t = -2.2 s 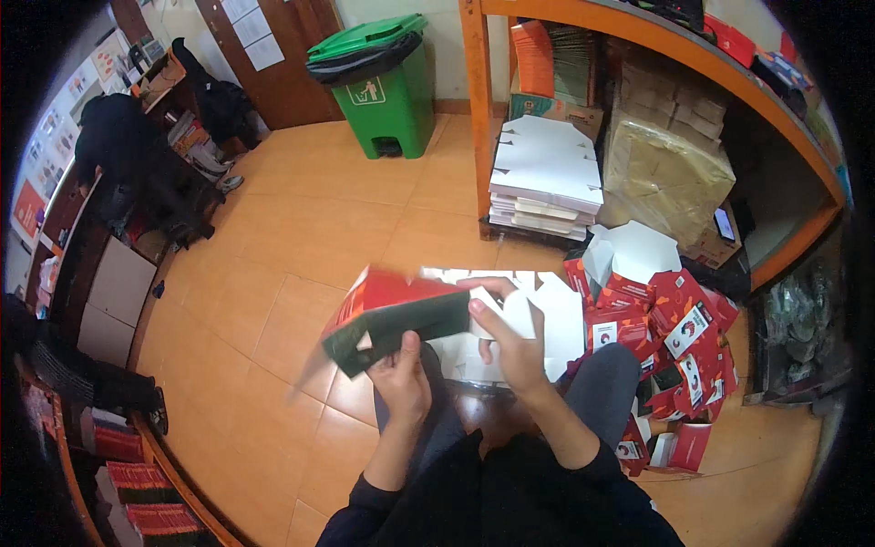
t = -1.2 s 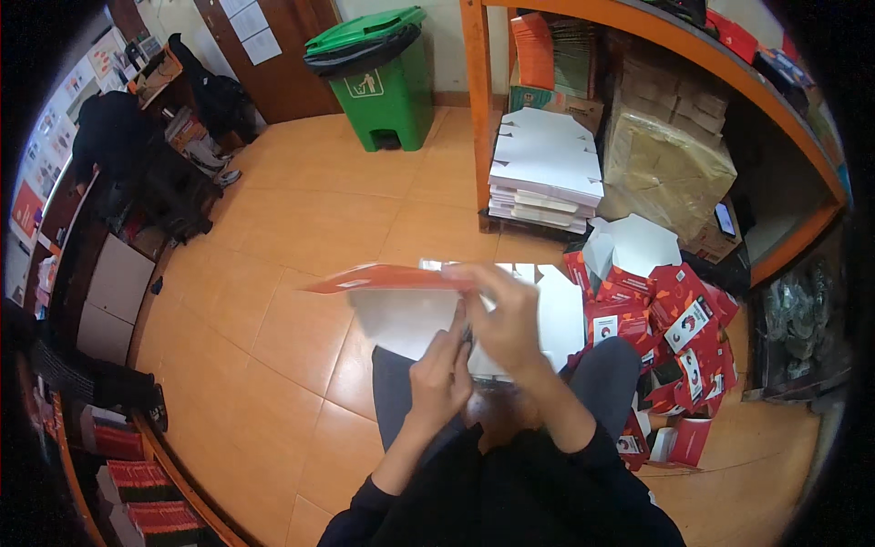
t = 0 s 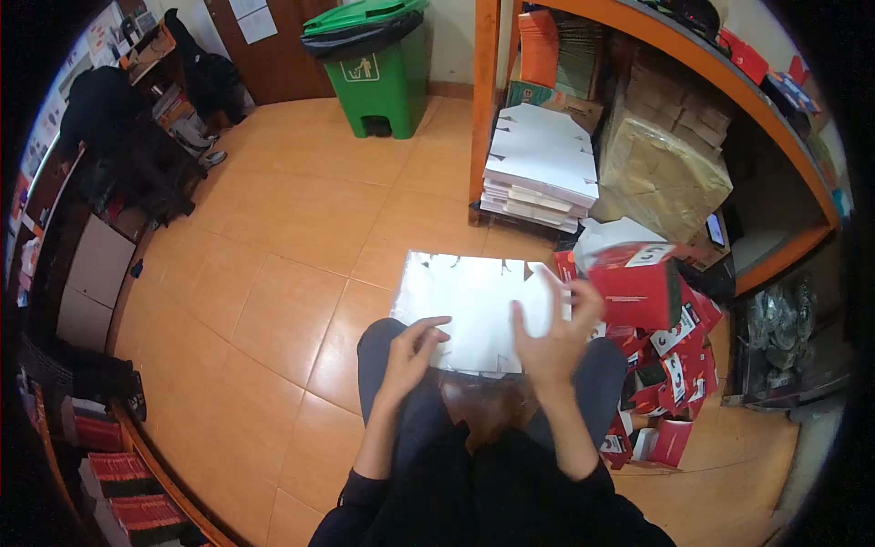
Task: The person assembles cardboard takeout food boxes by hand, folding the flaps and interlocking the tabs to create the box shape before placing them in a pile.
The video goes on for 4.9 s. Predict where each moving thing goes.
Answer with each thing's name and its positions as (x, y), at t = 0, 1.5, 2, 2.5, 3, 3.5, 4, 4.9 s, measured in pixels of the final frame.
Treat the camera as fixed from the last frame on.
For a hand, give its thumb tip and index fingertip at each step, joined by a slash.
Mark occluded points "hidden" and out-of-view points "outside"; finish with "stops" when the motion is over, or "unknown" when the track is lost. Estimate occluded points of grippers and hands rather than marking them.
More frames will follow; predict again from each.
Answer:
red cardboard takeout box: (633, 284) (602, 290) stops
red cardboard takeout box: (479, 312) (517, 308) (491, 300) (494, 285) (456, 281) (408, 259) (423, 280) (406, 302)
left hand: (437, 334)/(445, 319) (460, 310)/(465, 307) (416, 276)/(427, 267) (471, 305)/(439, 274) (463, 288)/(471, 278) (389, 264)/(394, 253) (428, 292)/(428, 279) (402, 317)/(390, 296)
right hand: (517, 306)/(538, 279) (473, 334)/(479, 331) (501, 283)/(493, 270) (497, 256)/(506, 237) (496, 307)/(500, 297) (485, 315)/(477, 277) (473, 307)/(469, 295) (486, 301)/(479, 275)

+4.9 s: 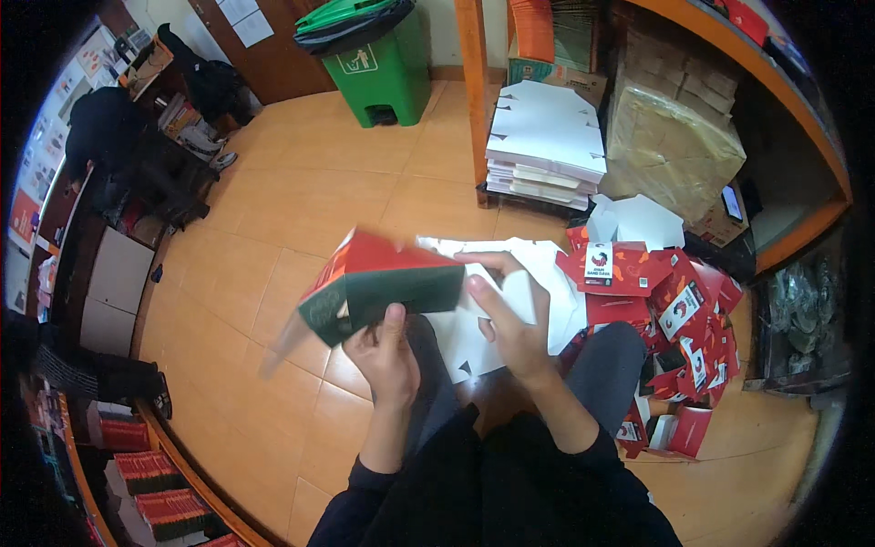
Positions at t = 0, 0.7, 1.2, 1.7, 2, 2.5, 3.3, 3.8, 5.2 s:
red cardboard takeout box: (390, 290) (406, 281) (372, 316) (397, 272) (363, 333) (375, 327) (670, 255) stops
red cardboard takeout box: (499, 304) (499, 304) (499, 304) (499, 304) (499, 304) (499, 304) (499, 304) (474, 290) (481, 278)
left hand: (392, 305)/(381, 284) (438, 311)/(432, 322) (440, 324)/(433, 306) (439, 311)/(431, 300) (417, 313)/(413, 294) (419, 320)/(410, 299) (394, 323)/(404, 316) (440, 297)/(448, 295) (389, 276)/(406, 267)
right hand: (473, 285)/(465, 258) (438, 318)/(440, 278) (461, 298)/(447, 281) (422, 326)/(423, 276) (429, 303)/(428, 277) (426, 307)/(422, 272) (439, 329)/(458, 297) (453, 334)/(453, 331) (440, 302)/(439, 288)

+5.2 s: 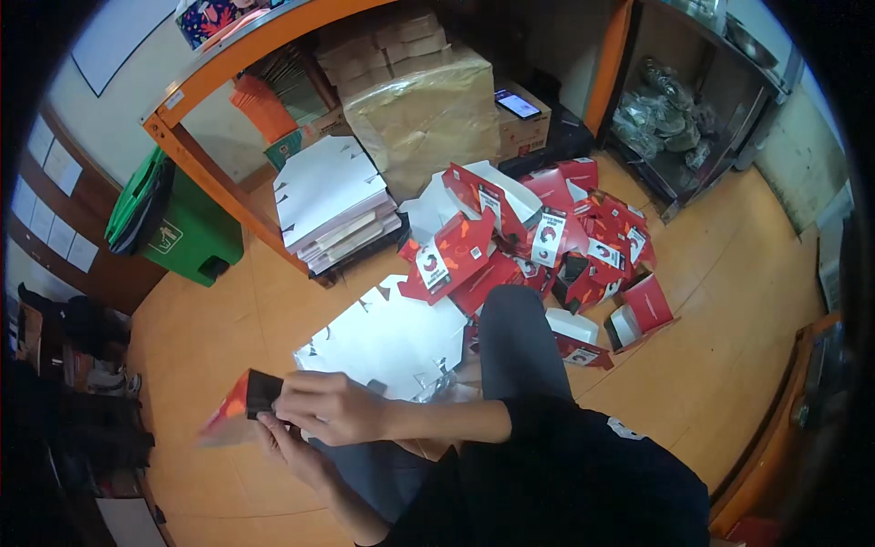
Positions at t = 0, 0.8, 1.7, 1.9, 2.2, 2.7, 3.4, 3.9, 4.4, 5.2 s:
red cardboard takeout box: (253, 406) (257, 419) (251, 428) (266, 460) (261, 451) (258, 430) (277, 459) (279, 448) (269, 466) (245, 492)
left hand: (259, 418)/(271, 399) (257, 431)/(259, 423) (249, 465)/(242, 444) (263, 446)/(267, 435) (260, 450)/(284, 444) (336, 429)/(306, 413) (314, 430)/(289, 417) (349, 424)/(327, 412) (346, 416)/(334, 410) (353, 409)/(340, 399)
right hand: (292, 416)/(282, 408) (302, 432)/(293, 420) (282, 419)/(261, 400) (297, 426)/(264, 406) (303, 446)/(283, 429) (278, 396)/(267, 378) (304, 427)/(300, 420) (342, 427)/(320, 409) (342, 416)/(330, 404) (336, 408)/(324, 400)

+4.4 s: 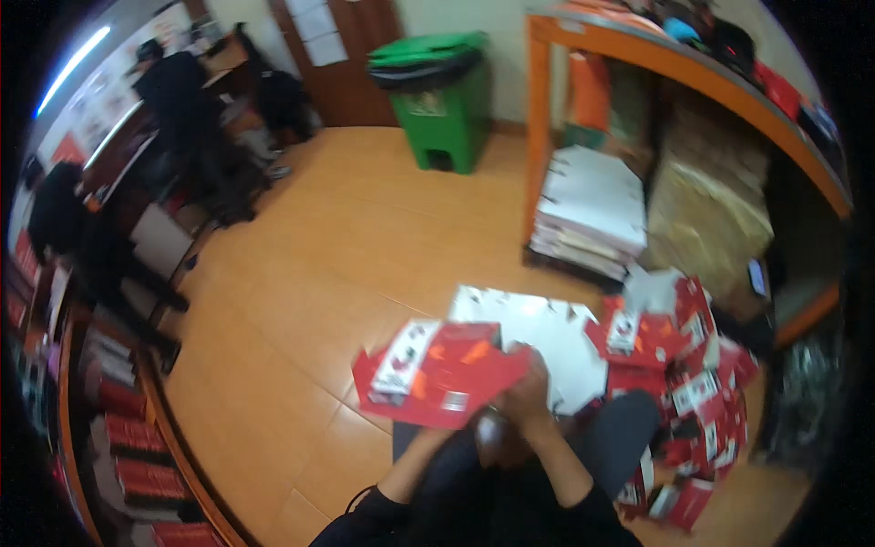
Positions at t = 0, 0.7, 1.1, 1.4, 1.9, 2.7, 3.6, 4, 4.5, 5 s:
red cardboard takeout box: (437, 372) (360, 383) (408, 382) (639, 377) (637, 409) stops
red cardboard takeout box: (536, 339) (536, 339) (536, 339) (536, 339) (536, 339) (528, 357) (460, 305) (461, 302) (465, 297) (456, 307)
left hand: (477, 376)/(471, 363) (488, 377)/(483, 360) (502, 374)/(507, 352) (470, 354)/(477, 339) (459, 364)/(465, 355) (511, 343)/(520, 340) (533, 338)/(508, 291) (498, 316)/(496, 291) (497, 320)/(494, 313) (517, 352)/(520, 329)
right hand: (484, 375)/(487, 360) (489, 367)/(489, 353) (539, 354)/(550, 329) (573, 338)/(596, 314) (472, 359)/(495, 338) (547, 319)/(548, 302) (516, 331)/(518, 315) (515, 331)/(508, 319) (522, 337)/(511, 321) (495, 345)/(521, 287)

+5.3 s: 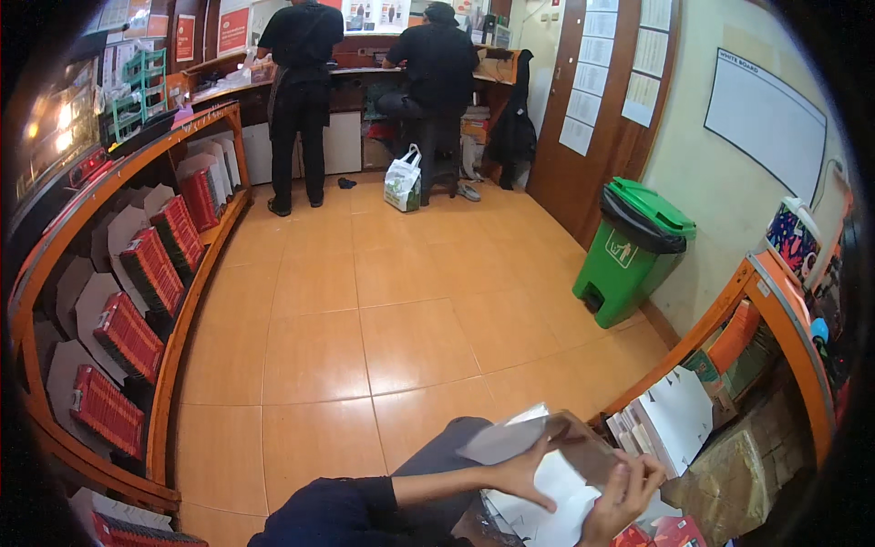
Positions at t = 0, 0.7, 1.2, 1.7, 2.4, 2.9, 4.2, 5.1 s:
red cardboard takeout box: (554, 451) (553, 410) (569, 439) (522, 439) (520, 434) (521, 422) hidden hidden
left hand: (557, 455)/(570, 429) (569, 440)/(571, 441) (558, 497)/(572, 488) (558, 476)/(567, 467) (540, 482)/(551, 470) (543, 480)/(555, 465) (513, 477)/(520, 476) (562, 436)/(570, 443)
right hand: (620, 468)/(621, 460) (582, 466)/(583, 455) (612, 451)/(625, 434) (586, 466)/(591, 458) (556, 470)/(566, 466) (563, 468)/(571, 464) (504, 463)/(533, 464) (593, 475)/(606, 455)

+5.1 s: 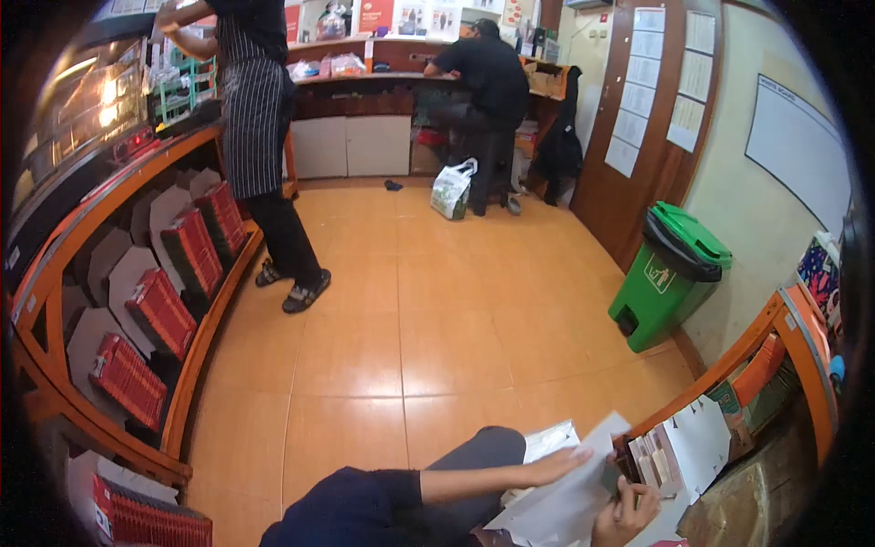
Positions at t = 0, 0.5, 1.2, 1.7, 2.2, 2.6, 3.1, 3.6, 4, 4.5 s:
red cardboard takeout box: (574, 499) (616, 492) (585, 448) (573, 432) (597, 415) (617, 418) (598, 439) (607, 446) (598, 441) (616, 453)
left hand: (591, 452)/(595, 460) (622, 492)/(627, 452) (628, 473)/(634, 462) (612, 447)/(609, 442) (608, 470)/(609, 466) (597, 487)/(603, 479) (575, 476)/(593, 454) (584, 473)/(584, 475) (573, 470)/(571, 478) (562, 519)/(581, 499)
right hand: (615, 492)/(630, 473) (651, 488)/(664, 479) (630, 485)/(632, 487) (607, 472)/(619, 456) (613, 488)/(627, 471) (611, 486)/(618, 481) (611, 482)/(620, 467) (610, 489)/(624, 478) (591, 496)/(599, 485) (588, 477)/(616, 462)

